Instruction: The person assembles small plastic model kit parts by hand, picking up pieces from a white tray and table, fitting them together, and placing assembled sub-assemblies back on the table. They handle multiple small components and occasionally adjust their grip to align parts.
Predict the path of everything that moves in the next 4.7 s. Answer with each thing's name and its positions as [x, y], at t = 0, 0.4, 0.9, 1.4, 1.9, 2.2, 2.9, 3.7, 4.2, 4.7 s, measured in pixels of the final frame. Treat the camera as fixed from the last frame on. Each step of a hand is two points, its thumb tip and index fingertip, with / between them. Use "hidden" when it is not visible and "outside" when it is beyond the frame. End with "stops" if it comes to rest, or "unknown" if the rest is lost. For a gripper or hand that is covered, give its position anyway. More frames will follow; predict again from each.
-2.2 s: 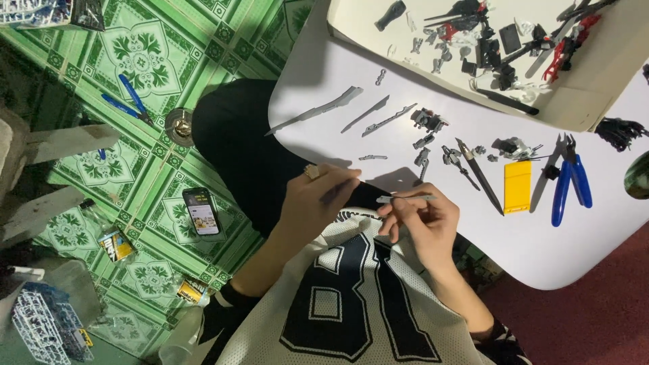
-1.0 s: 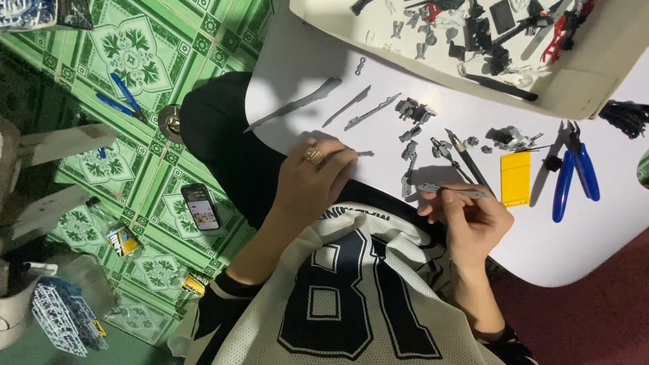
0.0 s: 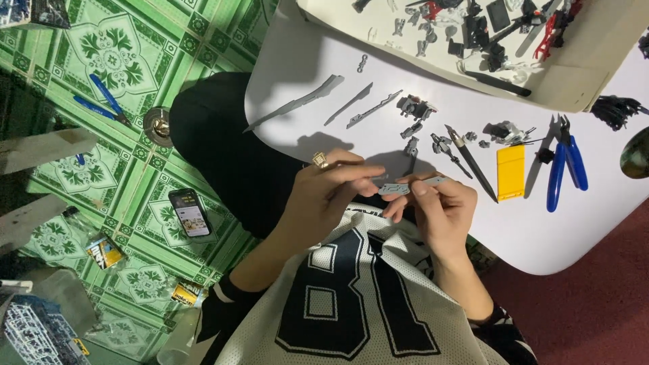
curved gray plastic armor piece: [411, 186] [405, 192] [406, 204] [400, 201] [393, 203] [385, 198] [388, 200] [402, 205] stops
small thin gray plastic strip: [380, 177] [376, 186] [381, 190] [381, 194] [380, 193] hidden hidden hidden hidden hidden
left hand: [366, 180]/[381, 171] [376, 192]/[376, 187] [380, 197]/[378, 189] [372, 204]/[377, 204] [385, 213]/[386, 209] [384, 217]/[388, 208] [380, 213]/[384, 206] [378, 204]/[382, 195] [380, 212]/[379, 201] [381, 212]/[382, 208]
right hand: [417, 186]/[406, 190] [409, 189]/[398, 192] [404, 200]/[388, 192] [394, 208]/[395, 195] [397, 205]/[391, 195] [395, 205]/[388, 192] [394, 210]/[387, 196] [403, 208]/[408, 191] [407, 210]/[422, 187] [405, 210]/[414, 200]

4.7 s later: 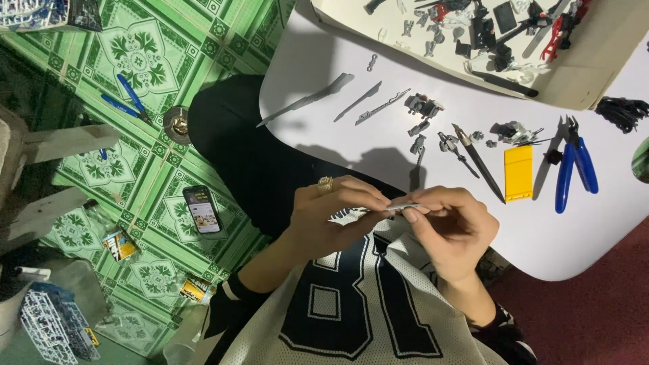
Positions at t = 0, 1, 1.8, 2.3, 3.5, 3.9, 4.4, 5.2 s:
curved gray plastic armor piece: [404, 207] [405, 198] [397, 207] [387, 210] [349, 168] [353, 178] [369, 189] [369, 164]
left hand: [385, 209]/[386, 205] [377, 203]/[380, 193] [375, 213]/[376, 204] [368, 219]/[372, 213] [333, 177]/[344, 168] [328, 176]/[349, 172] [336, 176]/[358, 174] [351, 166]/[354, 158]
right hand: [409, 209]/[418, 199] [406, 207]/[399, 194] [382, 210]/[381, 210] [370, 218]/[373, 219] [411, 169]/[416, 168] [377, 180]/[380, 162] [391, 195]/[392, 185] [406, 178]/[411, 174]

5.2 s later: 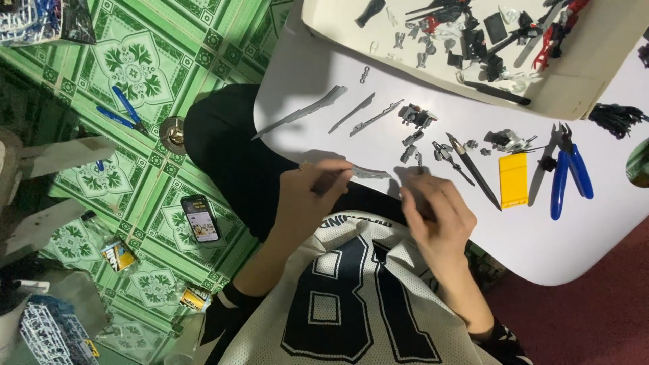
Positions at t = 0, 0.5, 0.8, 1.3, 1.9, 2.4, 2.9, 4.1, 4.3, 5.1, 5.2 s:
curved gray plastic armor piece: [367, 172] [379, 163] stops
pointed gray plastic blade: [353, 113] [353, 113] [358, 116] [352, 122] [360, 115] [344, 129] [352, 172] [357, 190] [352, 190] [356, 194] [357, 194]
tiny gray plastic link: [364, 74] [364, 74] [364, 74] [364, 74] hidden hidden [384, 191] [389, 192] [389, 191] [393, 196] [393, 196]
notched gray plastic strip: [375, 119] [375, 119] [375, 119] [375, 119] [370, 126] [361, 124] [351, 122] stops
left hand: [349, 174]/[352, 166] [351, 136]/[348, 129] [346, 123]/[342, 126] [341, 126]/[337, 127] [351, 139]/[349, 135] [329, 152]/[334, 134] [372, 182]/[371, 171] [383, 196]/[380, 180] [382, 196]/[379, 182] [383, 199]/[383, 191] [384, 199]/[385, 193]
right hand: [404, 186]/[408, 181] [413, 176]/[412, 171] [417, 193]/[422, 184] [423, 194]/[425, 192] [388, 101]/[372, 85] [392, 116]/[395, 116] [397, 196]/[396, 184] [396, 198]/[391, 196] [395, 199]/[390, 194] [396, 201]/[395, 203] [395, 201]/[395, 204]

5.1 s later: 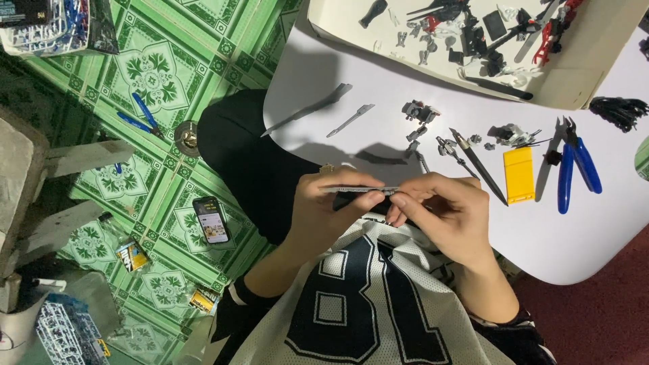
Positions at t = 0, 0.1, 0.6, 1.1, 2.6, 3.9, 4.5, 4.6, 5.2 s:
curved gray plastic armor piece: [379, 158] [379, 158] [379, 158] [379, 158] [379, 158] [379, 158] [379, 158] [373, 161] [363, 179]
pointed gray plastic blade: [355, 190] [355, 189] [360, 194] [356, 196] [292, 191] [319, 173] [323, 169] [323, 168] [320, 177]
tiny gray plastic link: [390, 191] [391, 190] [393, 193] [393, 196] hidden [344, 170] [348, 166] [348, 165] hidden
left hand: [381, 194]/[381, 187] [382, 194]/[383, 188] [388, 199]/[389, 190] [384, 204]/[384, 193] [307, 192]/[308, 186] [332, 175]/[336, 172] [338, 171]/[338, 167] [338, 170]/[338, 167] [338, 180]/[338, 179]
right hand: [395, 197]/[394, 199] [394, 197]/[394, 199] [398, 200]/[401, 202] [398, 201]/[398, 197] [355, 176]/[353, 177] [388, 171]/[387, 154] [411, 170]/[406, 161] [390, 172]/[389, 161] [377, 182]/[375, 181]

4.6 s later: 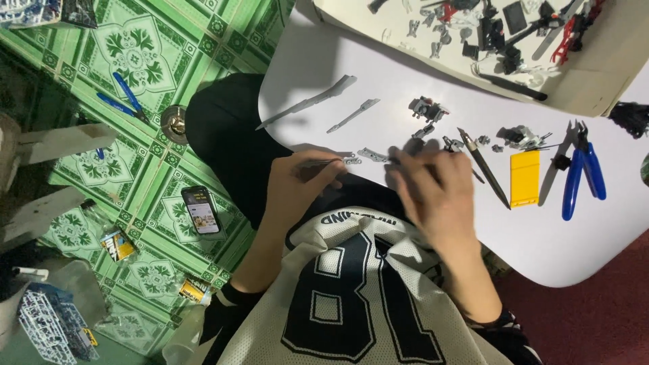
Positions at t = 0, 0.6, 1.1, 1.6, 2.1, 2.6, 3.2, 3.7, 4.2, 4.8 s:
curved gray plastic armor piece: [379, 156] [370, 176] [374, 185] [376, 150] [375, 144] stops
pointed gray plastic blade: [327, 162] [324, 172] [330, 178] [315, 167] [319, 170] [337, 181] [364, 195] [361, 197] [358, 201] [363, 209]
tiny gray plastic link: [354, 160] hidden hidden [339, 165] [352, 173] [366, 180] [393, 202] [391, 204] hidden hidden
slender gray plastic arm piece: hidden hidden hidden hidden [434, 174] [427, 174] [432, 203] [427, 208] [430, 208] [432, 220]
left hand: [342, 165]/[342, 161] [343, 176]/[342, 175] [346, 180]/[345, 179] [327, 167]/[325, 165] [325, 170]/[328, 164] [363, 187]/[360, 178] [385, 206]/[381, 196] [387, 208]/[381, 199] [388, 212]/[382, 200] [394, 222]/[393, 208]
right hand: [397, 168]/[397, 156] [385, 180]/[383, 178] [391, 188]/[388, 184] [380, 157]/[381, 157] [453, 184]/[455, 181] [441, 183]/[444, 182] [441, 202]/[435, 201] [436, 207]/[429, 204] [401, 207]/[426, 188] [396, 215]/[426, 210]

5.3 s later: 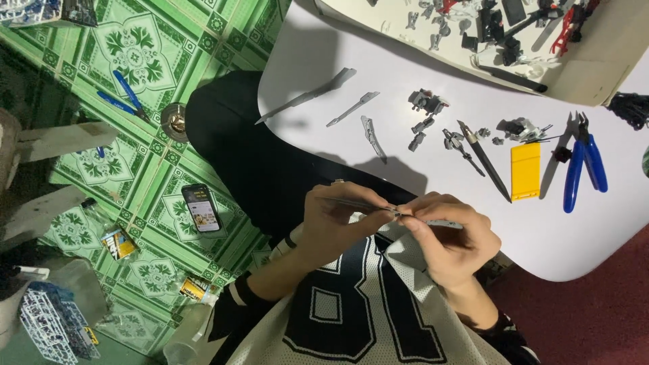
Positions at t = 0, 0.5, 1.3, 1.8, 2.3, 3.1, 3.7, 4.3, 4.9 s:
pointed gray plastic blade: [363, 205] [365, 202] [364, 202] [359, 203] [360, 204] [359, 209] [364, 202] [371, 219] [363, 200]
slender gray plastic arm piece: [432, 221] [436, 205] [430, 206] [431, 202] [429, 203] [425, 210] [422, 201] [401, 230] [394, 207]
left hand: [390, 219]/[387, 206] [393, 216]/[394, 197] [383, 214]/[382, 199] [373, 210]/[375, 201] [374, 211]/[374, 200] [375, 210]/[369, 201] [380, 203]/[376, 192] [389, 227]/[382, 219] [379, 212]/[373, 203]
right hand: [404, 216]/[417, 216] [410, 207]/[422, 204] [406, 206]/[410, 203] [428, 201]/[421, 198] [420, 202]/[416, 200] [421, 206]/[412, 202] [429, 200]/[418, 195] [430, 242]/[418, 234] [398, 211]/[387, 205]

